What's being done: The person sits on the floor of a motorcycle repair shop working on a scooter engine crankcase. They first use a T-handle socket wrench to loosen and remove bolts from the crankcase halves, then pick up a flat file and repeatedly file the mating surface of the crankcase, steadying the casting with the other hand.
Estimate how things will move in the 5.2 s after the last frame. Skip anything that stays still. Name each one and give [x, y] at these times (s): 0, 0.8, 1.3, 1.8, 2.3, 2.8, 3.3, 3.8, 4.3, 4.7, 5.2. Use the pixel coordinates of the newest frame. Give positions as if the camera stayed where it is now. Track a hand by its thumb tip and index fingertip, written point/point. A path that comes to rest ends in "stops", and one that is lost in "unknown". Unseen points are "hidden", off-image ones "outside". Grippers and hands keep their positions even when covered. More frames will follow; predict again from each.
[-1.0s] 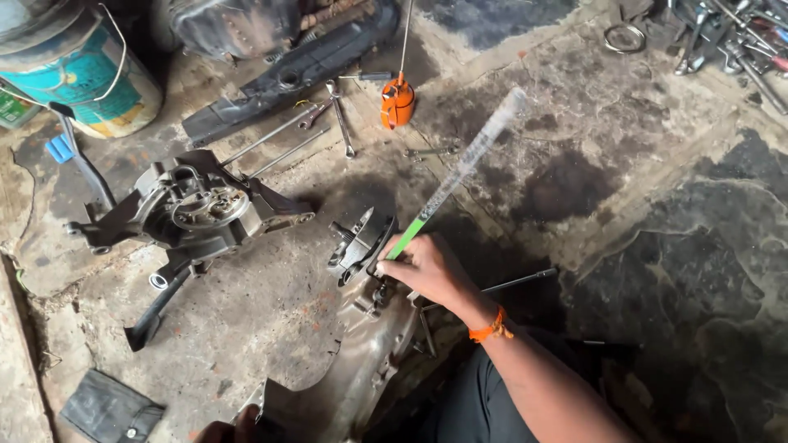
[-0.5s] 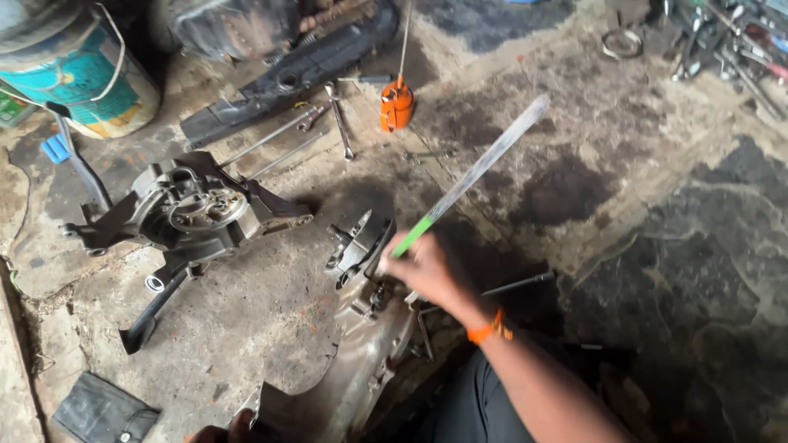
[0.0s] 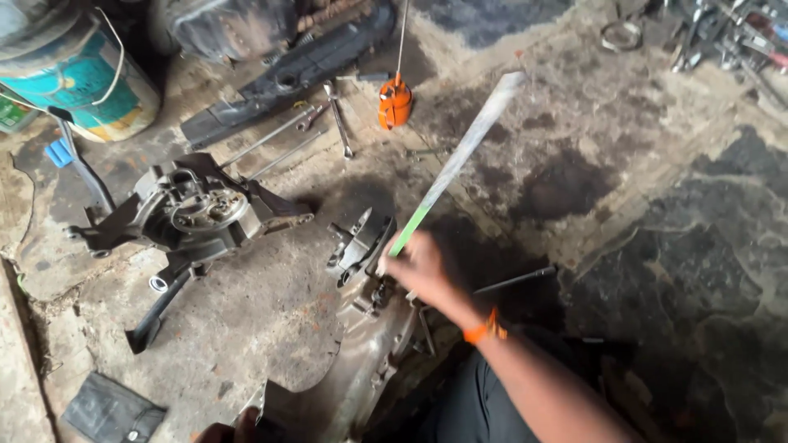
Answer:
long flat metal file blade with green end: [449, 170] [455, 153] [467, 161] [466, 163] [490, 170] [454, 182] [467, 164] [448, 181] [464, 168] [445, 179] [457, 180]
right hand: [388, 254]/[391, 250] [387, 252]/[390, 251] [386, 248]/[390, 251] [398, 253]/[399, 251] [410, 241]/[410, 236] [388, 255]/[391, 254] [396, 240]/[400, 240] [388, 252]/[391, 253] [388, 248]/[391, 247] [388, 258]/[389, 255] [391, 256]/[393, 253]

